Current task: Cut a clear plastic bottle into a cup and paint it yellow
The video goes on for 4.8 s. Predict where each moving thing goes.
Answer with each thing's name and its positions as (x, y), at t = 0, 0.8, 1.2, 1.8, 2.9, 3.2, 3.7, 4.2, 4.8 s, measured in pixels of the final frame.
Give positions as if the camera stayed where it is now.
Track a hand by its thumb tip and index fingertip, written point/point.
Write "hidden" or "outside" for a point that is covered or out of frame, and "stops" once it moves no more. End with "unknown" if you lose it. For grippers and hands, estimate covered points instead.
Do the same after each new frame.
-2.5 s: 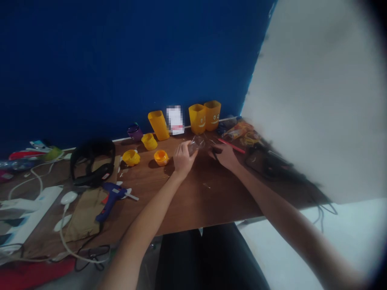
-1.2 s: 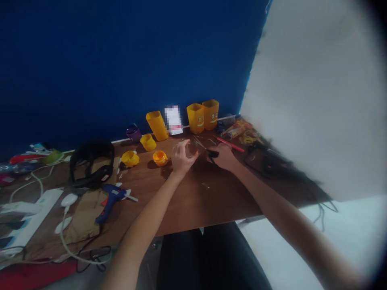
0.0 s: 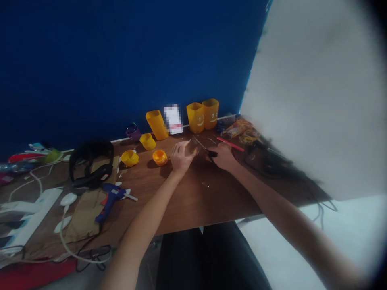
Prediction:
left hand: (196, 149)/(190, 142) (194, 148)/(185, 140) (194, 148)/(184, 140) (194, 150)/(184, 140) (195, 152)/(186, 142) (196, 153)/(188, 143) (196, 151)/(184, 141) (189, 142)/(180, 140) (194, 145)/(185, 140)
right hand: (207, 156)/(207, 156) (212, 155)/(208, 153) (211, 154)/(208, 154) (209, 155)/(208, 156) (208, 155)/(207, 156) (207, 154)/(207, 156) (208, 152)/(206, 146) stops

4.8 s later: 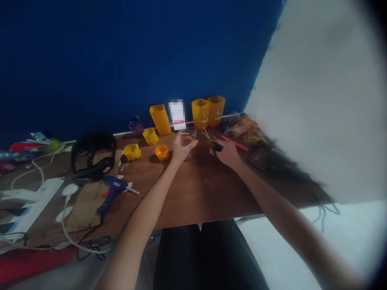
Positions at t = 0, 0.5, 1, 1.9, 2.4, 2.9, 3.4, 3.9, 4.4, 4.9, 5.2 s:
left hand: (197, 142)/(188, 136) (201, 151)/(195, 141) (201, 152)/(195, 142) (200, 150)/(194, 140) (199, 149)/(193, 140) stops
right hand: (211, 149)/(209, 144) (211, 152)/(208, 146) (210, 153)/(212, 154) stops

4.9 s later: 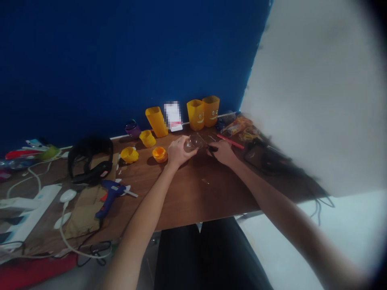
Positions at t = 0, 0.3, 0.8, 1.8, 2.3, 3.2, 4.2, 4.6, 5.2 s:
black-handled scissors: (209, 146) (208, 145) (209, 147) (211, 146) (211, 147) (213, 147) (215, 146) (215, 146) (217, 142)
right hand: (207, 151)/(209, 152) (208, 152)/(209, 152) (208, 152)/(208, 153) (210, 153)/(207, 150) (211, 153)/(209, 153) (213, 153)/(210, 152) (215, 152)/(213, 151) (215, 152)/(213, 151) (216, 147)/(215, 146)

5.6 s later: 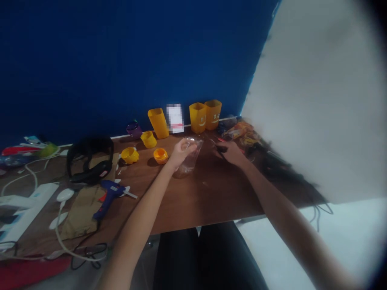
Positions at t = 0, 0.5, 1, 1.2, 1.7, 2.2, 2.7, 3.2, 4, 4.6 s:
black-handled scissors: (217, 146) (210, 152) (212, 154) (212, 154) (212, 154) (214, 154) (212, 153) (213, 153) (216, 141) (216, 139)
left hand: (198, 146)/(194, 144) (202, 158)/(197, 150) (204, 159)/(198, 151) (203, 158)/(198, 151) (202, 159)/(198, 150) (205, 161)/(201, 152) (203, 161)/(199, 151) (204, 163)/(202, 153) (186, 143)/(181, 134) (195, 149)/(182, 135)
right hand: (214, 152)/(214, 151) (209, 159)/(208, 154) (212, 159)/(214, 161) (212, 159)/(215, 162) (212, 159)/(214, 161) (213, 160)/(216, 161) (212, 159)/(215, 162) (212, 160)/(214, 161) (214, 148)/(214, 141) (215, 147)/(215, 137)

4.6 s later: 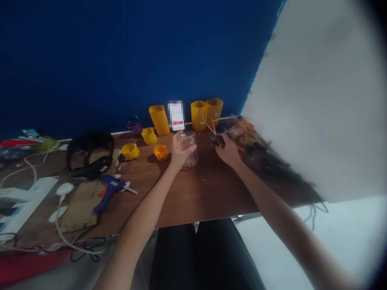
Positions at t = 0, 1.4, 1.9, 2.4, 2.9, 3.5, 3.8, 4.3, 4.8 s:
black-handled scissors: (216, 137) (210, 150) (210, 149) (209, 149) (210, 148) (209, 148) (210, 148) (214, 142) (212, 140)
left hand: (196, 146)/(183, 132) (192, 148)/(188, 136) (191, 150)/(190, 137) (191, 151)/(190, 138) (192, 152)/(191, 138) (193, 155)/(194, 143) (193, 154)/(193, 142) (195, 146)/(186, 138) (194, 145)/(185, 140)
right hand: (215, 145)/(215, 136) (206, 156)/(205, 156) (208, 156)/(206, 155) (209, 156)/(208, 156) (210, 154)/(209, 155) (208, 155)/(207, 152) (210, 154)/(210, 156) (213, 147)/(213, 144) (208, 148)/(211, 139)

